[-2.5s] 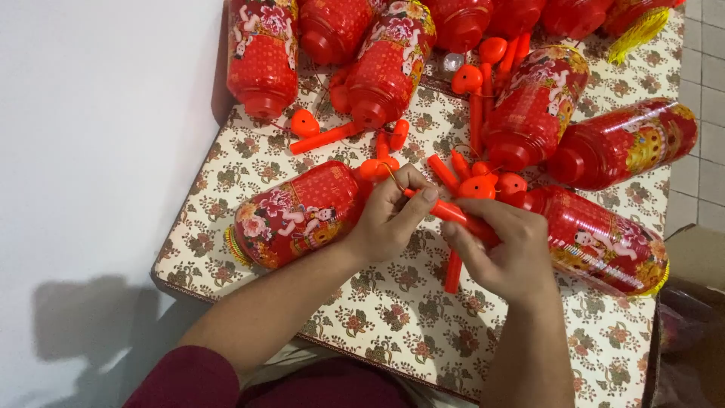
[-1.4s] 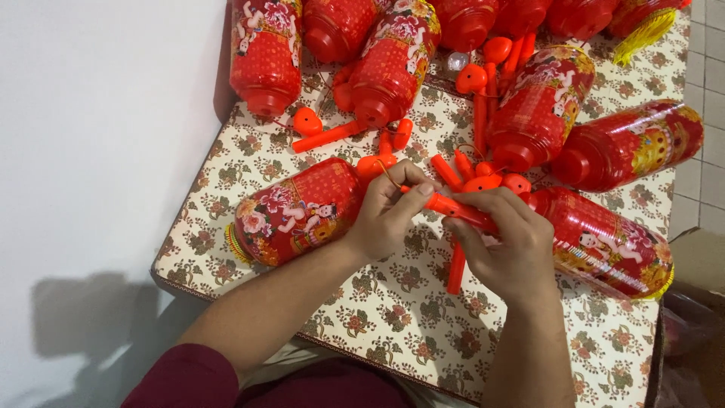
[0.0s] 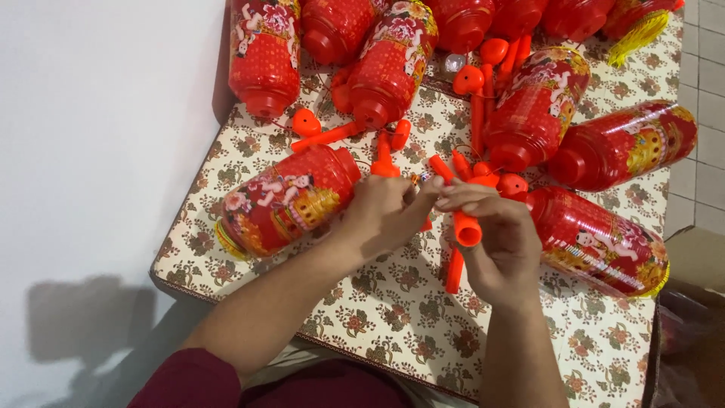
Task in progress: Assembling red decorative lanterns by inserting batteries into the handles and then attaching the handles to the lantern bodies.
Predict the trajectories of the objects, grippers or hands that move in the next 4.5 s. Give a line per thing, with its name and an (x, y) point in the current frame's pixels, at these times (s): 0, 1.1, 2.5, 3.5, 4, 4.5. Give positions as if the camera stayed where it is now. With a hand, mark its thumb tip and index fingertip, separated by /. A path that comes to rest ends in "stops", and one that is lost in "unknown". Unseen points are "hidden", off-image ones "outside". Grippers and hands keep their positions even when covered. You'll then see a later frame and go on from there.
orange handle tube: (466, 224) (474, 212) (449, 204) (450, 200) (445, 202) (440, 199)
blue battery: hidden (429, 172) (449, 193) (451, 189) (446, 193) hidden
black and orange battery: hidden hidden hidden (433, 173) (427, 177) (436, 189)
left hand: (438, 186)/(404, 229) (424, 174)/(438, 164) (422, 171)/(436, 139) (416, 167)/(424, 157) (434, 184)/(435, 167) (439, 211)/(444, 158)
right hand: (447, 226)/(464, 213) (464, 211)/(472, 193) (438, 220)/(448, 191) (444, 211)/(454, 172) (439, 214)/(446, 170) (436, 214)/(446, 168)

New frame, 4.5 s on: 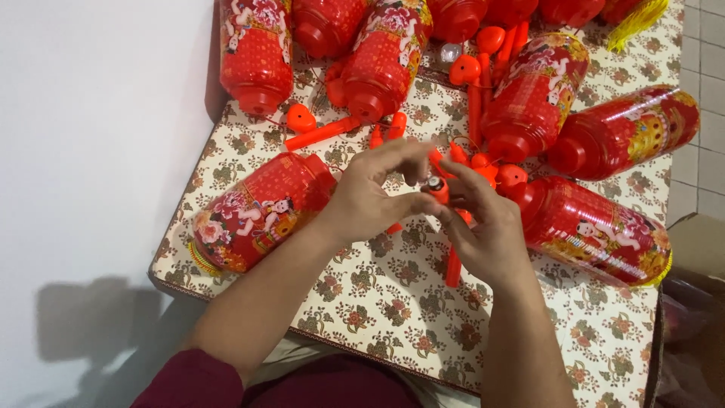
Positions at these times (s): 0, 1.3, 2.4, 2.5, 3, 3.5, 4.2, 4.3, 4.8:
orange handle tube: (438, 193) (458, 200) stops
orange pointed handle cap: (393, 228) (415, 162) (422, 178) (420, 178) (424, 166) (416, 173) stops
left hand: (436, 205)/(441, 150) (430, 171)/(440, 127) (445, 189)/(455, 163) (439, 188)/(451, 164) (420, 178)/(393, 174) (426, 180)/(442, 169) (421, 171)/(435, 173) (420, 172)/(435, 171) (426, 182)/(435, 179)
right hand: (435, 208)/(443, 161) (434, 198)/(450, 175) (438, 207)/(461, 188) (442, 207)/(451, 198) (445, 200)/(457, 184) (437, 205)/(457, 183) (449, 203)/(461, 184) (439, 207)/(460, 186) (445, 203)/(454, 183)

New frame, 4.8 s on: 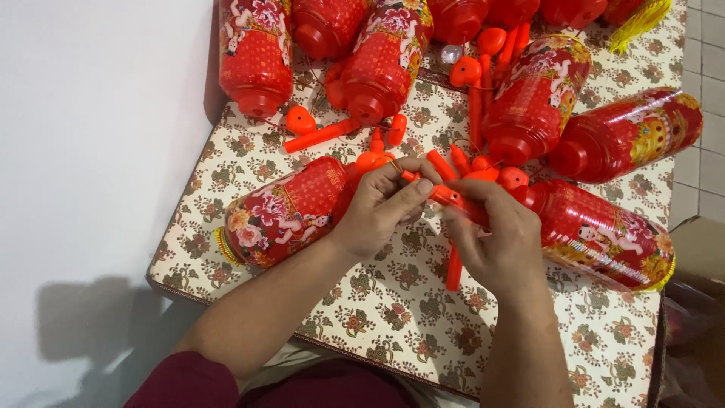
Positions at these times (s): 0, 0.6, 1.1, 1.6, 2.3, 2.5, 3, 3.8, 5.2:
red decorated lantern body: (285, 212) (285, 212) (285, 212) (294, 241) (400, 216) (400, 213) (400, 224) (403, 226) (301, 207)
orange handle tube: (461, 204) (460, 202) (453, 199) (463, 200) (493, 201) (483, 200) (491, 214) (492, 212) (498, 216)
orange pointed handle cap: (417, 181) (420, 181) (423, 179) (441, 182) (513, 159) (497, 164) (510, 180) (512, 179) (495, 186)
orange heart ornament: (375, 162) (375, 162) (375, 162) (383, 207) (488, 98) (481, 100) (484, 114) (487, 114) (412, 176)
left hand: (426, 185)/(435, 183) (431, 188)/(442, 183) (439, 190)/(452, 177) (352, 273)/(338, 173) (381, 204)/(416, 139) (368, 201)/(397, 140) (371, 220)/(398, 149) (373, 221)/(404, 148) (321, 247)/(345, 150)
right hand: (445, 206)/(455, 187) (447, 206)/(459, 193) (458, 203)/(445, 210) (485, 197)/(459, 195) (511, 204)/(472, 194) (501, 202)/(459, 206) (513, 220)/(459, 227) (509, 219)/(464, 228) (508, 213)/(480, 239)

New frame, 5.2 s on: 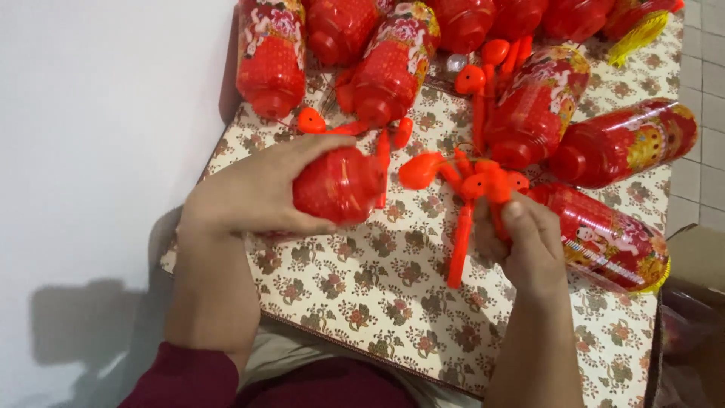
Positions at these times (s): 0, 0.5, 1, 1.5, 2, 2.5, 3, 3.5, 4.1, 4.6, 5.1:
red decorated lantern body: (317, 193) (276, 200) (276, 200) (276, 200) (276, 200) (276, 200) (276, 200) (276, 200) (328, 204) (365, 215) (373, 218)
orange handle tube: (500, 210) (459, 233) (451, 242) (450, 230) (451, 235) (445, 233) (453, 232) (453, 220) (484, 202) (495, 200) (485, 208)
orange pointed handle cap: (497, 181) (430, 220) (424, 234) (414, 221) (416, 225) (409, 222) (416, 219) (426, 207) (485, 173) (500, 176) (501, 183)
orange heart ornament: (420, 170) (389, 198) (389, 198) (389, 198) (389, 198) (389, 198) (389, 198) (389, 198) (405, 155) (440, 159) (447, 162)
left hand: (332, 235)/(356, 146) (392, 243)/(406, 192) (425, 250)/(423, 226) (423, 231)/(416, 213) (423, 241)/(417, 221) (419, 238)/(414, 223) (423, 235)/(421, 211) (383, 236)/(391, 142) (353, 231)/(352, 136) (385, 241)/(391, 142) (392, 242)/(397, 146)
right hand: (509, 206)/(483, 232) (446, 236)/(458, 267) (441, 242)/(425, 252) (434, 243)/(432, 216) (441, 233)/(433, 227) (428, 238)/(430, 218) (428, 234)/(434, 215) (451, 221)/(444, 214) (468, 212)/(457, 187) (495, 207)/(475, 173) (513, 197)/(465, 197)

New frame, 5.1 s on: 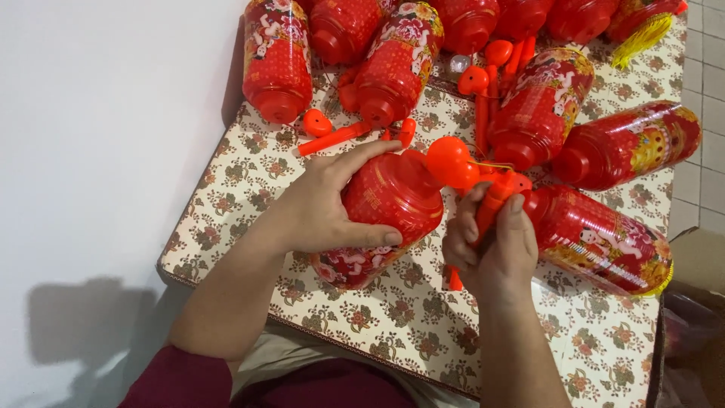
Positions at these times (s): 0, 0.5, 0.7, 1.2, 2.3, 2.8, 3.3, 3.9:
red decorated lantern body: (378, 218) (380, 216) (380, 216) (406, 201) (426, 198) (431, 201) (431, 200) (419, 185)
orange handle tube: (489, 209) (495, 214) (494, 212) (484, 213) (507, 217) stops
orange pointed handle cap: (506, 184) (507, 193) (507, 190) (502, 187) (530, 189) (523, 190) (525, 189) (532, 184)
orange heart ornament: (452, 162) (448, 161) (451, 162) (461, 136) (501, 117) (499, 125) (497, 126) (495, 117)
left hand: (397, 243)/(401, 145) (396, 239)/(400, 143) (398, 240)/(402, 144) (412, 219)/(404, 129) (415, 245)/(403, 133) (420, 247)/(408, 135) (418, 248)/(409, 137) (406, 231)/(400, 118)
right hand: (519, 198)/(469, 198) (509, 213)/(479, 204) (519, 205)/(474, 204) (507, 204)/(466, 191) (553, 198)/(500, 187) (536, 202)/(494, 195) (549, 201)/(494, 197) (545, 203)/(505, 169)

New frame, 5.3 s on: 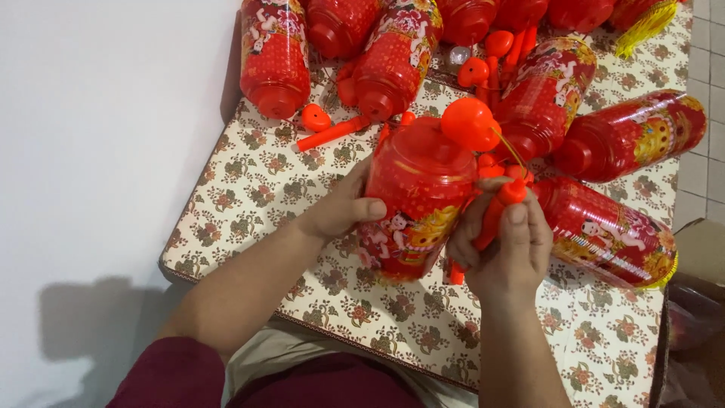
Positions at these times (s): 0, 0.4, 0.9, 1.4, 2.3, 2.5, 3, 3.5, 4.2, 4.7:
red decorated lantern body: (417, 198) (416, 196) (416, 195) (415, 195) (411, 194) (411, 193) (412, 200) (412, 208) (401, 197) (398, 199)
orange handle tube: (496, 218) (499, 215) (505, 213) (502, 213) (502, 205) (504, 205) (501, 213) (514, 214) (498, 212) (493, 219)
orange pointed handle cap: (514, 190) (520, 186) (526, 188) (522, 190) (522, 174) (524, 174) (519, 192) (543, 193) (520, 190) (515, 198)
orange heart ornament: (470, 124) (474, 122) (477, 120) (475, 120) (466, 104) (468, 105) (470, 123) (482, 142) (470, 117) (464, 117)
left hand: (394, 222)/(423, 158) (399, 223)/(424, 148) (397, 216)/(417, 149) (399, 217)/(408, 147) (380, 205)/(406, 147) (382, 206)/(402, 147) (387, 212)/(404, 151) (370, 216)/(420, 125) (351, 180)/(395, 141) (349, 172)/(409, 128)
right hand: (524, 207)/(484, 185) (527, 207)/(489, 178) (536, 205)/(494, 192) (530, 207)/(491, 194) (521, 213)/(503, 156) (525, 211)/(498, 159) (531, 211)/(497, 185) (543, 210)/(528, 181) (527, 211)/(495, 174) (525, 223)/(497, 177)

